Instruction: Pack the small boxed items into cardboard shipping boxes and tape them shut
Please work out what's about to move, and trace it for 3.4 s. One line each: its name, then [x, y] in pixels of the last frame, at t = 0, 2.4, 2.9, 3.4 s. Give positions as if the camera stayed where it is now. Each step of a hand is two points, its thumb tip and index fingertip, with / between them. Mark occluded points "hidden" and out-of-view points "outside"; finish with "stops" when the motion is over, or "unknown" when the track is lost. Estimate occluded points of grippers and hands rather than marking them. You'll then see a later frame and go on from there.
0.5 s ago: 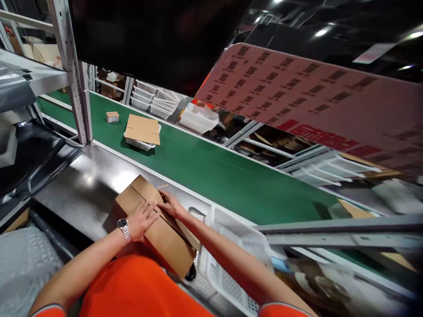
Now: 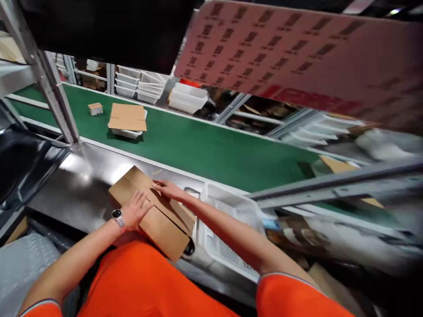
yellow tape dispenser: [189, 247] hidden hidden [151, 194]
left hand: [138, 231]/[152, 203] [142, 225]/[154, 209] [140, 194]/[141, 182] [129, 174]/[128, 165]

